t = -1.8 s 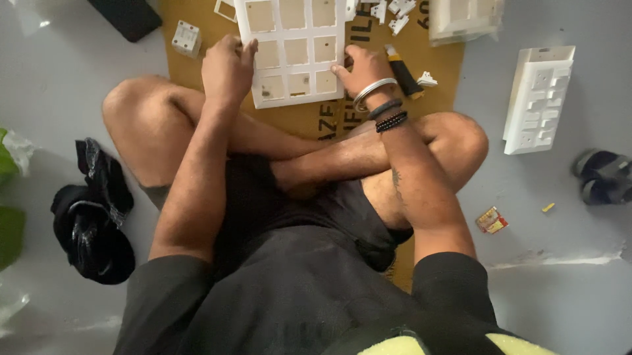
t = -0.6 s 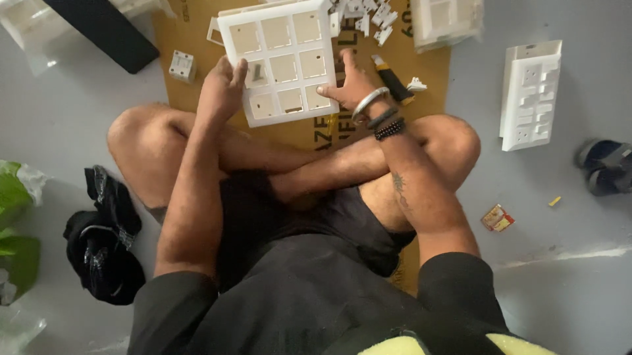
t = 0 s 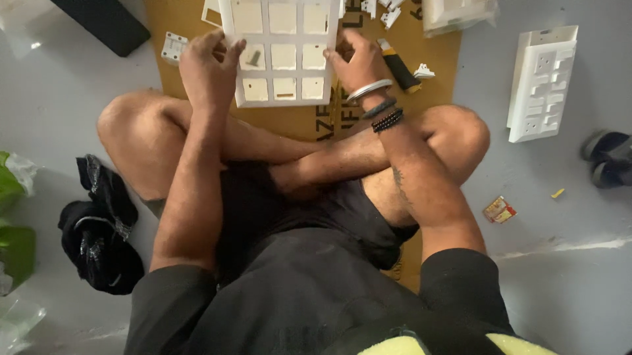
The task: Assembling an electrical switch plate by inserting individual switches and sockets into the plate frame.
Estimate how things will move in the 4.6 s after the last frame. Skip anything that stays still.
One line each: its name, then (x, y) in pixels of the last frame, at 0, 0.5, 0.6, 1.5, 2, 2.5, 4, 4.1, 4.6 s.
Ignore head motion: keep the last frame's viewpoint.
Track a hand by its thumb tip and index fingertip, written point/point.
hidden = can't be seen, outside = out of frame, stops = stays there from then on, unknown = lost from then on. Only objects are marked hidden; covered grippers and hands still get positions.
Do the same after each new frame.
white nine-opening switch plate frame: (282, 53) (285, 54) (285, 53) (286, 51) (287, 49) (290, 49) (294, 54) (294, 57) (312, 161)
white plastic back box: (282, 55) (285, 55) (285, 55) (286, 52) (287, 51) (290, 52) (290, 57) (291, 59) (308, 163)
left hand: (242, 44)/(229, 41) (244, 39)/(231, 37) (245, 39)/(230, 44) (246, 37)/(233, 48) (246, 39)/(245, 47) (256, 52)/(254, 53) (250, 46)/(234, 18) (249, 46)/(242, 22) (279, 137)/(294, 143)
right hand: (328, 53)/(337, 44) (328, 48)/(336, 33) (328, 48)/(336, 34) (327, 47)/(340, 50) (324, 57)/(335, 56) (325, 60)/(338, 55) (311, 80)/(339, 12) (309, 98)/(325, 21) (330, 207)/(332, 146)

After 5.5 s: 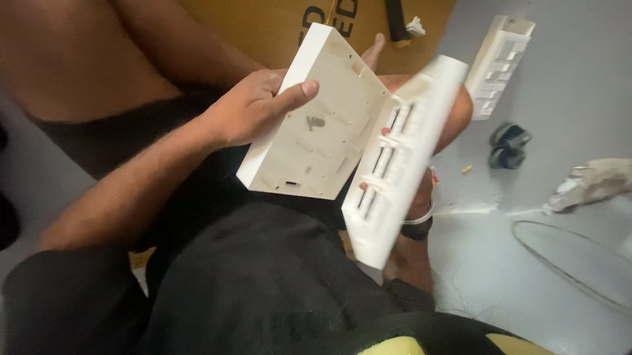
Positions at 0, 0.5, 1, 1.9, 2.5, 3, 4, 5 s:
white nine-opening switch plate frame: (405, 163) (445, 171) (428, 168) (460, 162) (460, 161) (448, 157) (416, 136) (349, 131)
left hand: (315, 89)/(318, 91) (320, 103)/(316, 110) (316, 101)/(315, 98) (302, 100)/(308, 104) (305, 94)/(311, 98) (301, 91)/(309, 93) (305, 89)/(314, 93) (291, 77)/(309, 91)
right hand: (358, 182)/(386, 130) (369, 182)/(396, 126) (374, 211)/(393, 173) (402, 189)/(434, 136) (400, 186)/(439, 135) (391, 178)/(430, 134) (383, 170)/(420, 130) (359, 170)/(385, 126)

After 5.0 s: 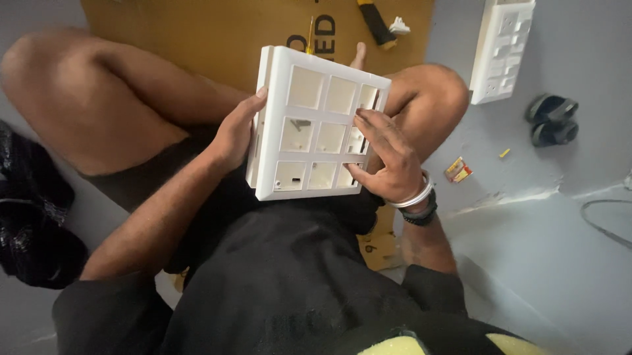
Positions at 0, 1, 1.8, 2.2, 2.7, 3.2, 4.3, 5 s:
white nine-opening switch plate frame: (326, 130) (327, 129) (323, 132) (305, 125) (307, 154) (319, 161) (313, 41) (285, 43)
white plastic back box: (311, 128) (316, 129) (319, 134) (305, 128) (306, 129) (319, 118) (310, 48) (284, 47)
left hand: (261, 94)/(287, 102) (259, 94)/(290, 101) (274, 110)/(284, 104) (234, 115)/(266, 96) (232, 166)/(249, 109) (240, 178)/(261, 118) (248, 73)/(267, 86) (229, 53)/(227, 41)
right hand: (347, 165)/(357, 117) (350, 163)/(355, 115) (344, 164)/(350, 116) (361, 175)/(376, 114) (349, 195)/(362, 139) (350, 191)/(359, 152) (365, 101)/(350, 91) (338, 107)/(342, 64)

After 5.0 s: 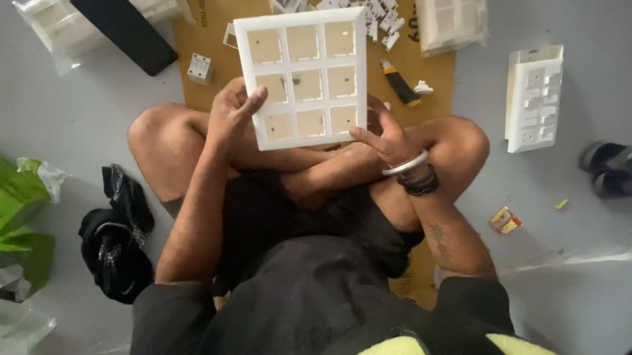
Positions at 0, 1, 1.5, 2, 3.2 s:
white nine-opening switch plate frame: (306, 82) (301, 94) (302, 90) (308, 127) (300, 151)
white plastic back box: (306, 85) (301, 96) (302, 92) (308, 129) (301, 154)
left hand: (262, 91)/(263, 83) (260, 103)/(262, 95) (260, 98)/(267, 97) (246, 93)/(237, 93) (225, 48)/(197, 24)
right hand: (353, 130)/(358, 96) (357, 130)/(356, 104) (361, 127)/(357, 105) (355, 159)/(358, 128) (327, 129)/(325, 94)

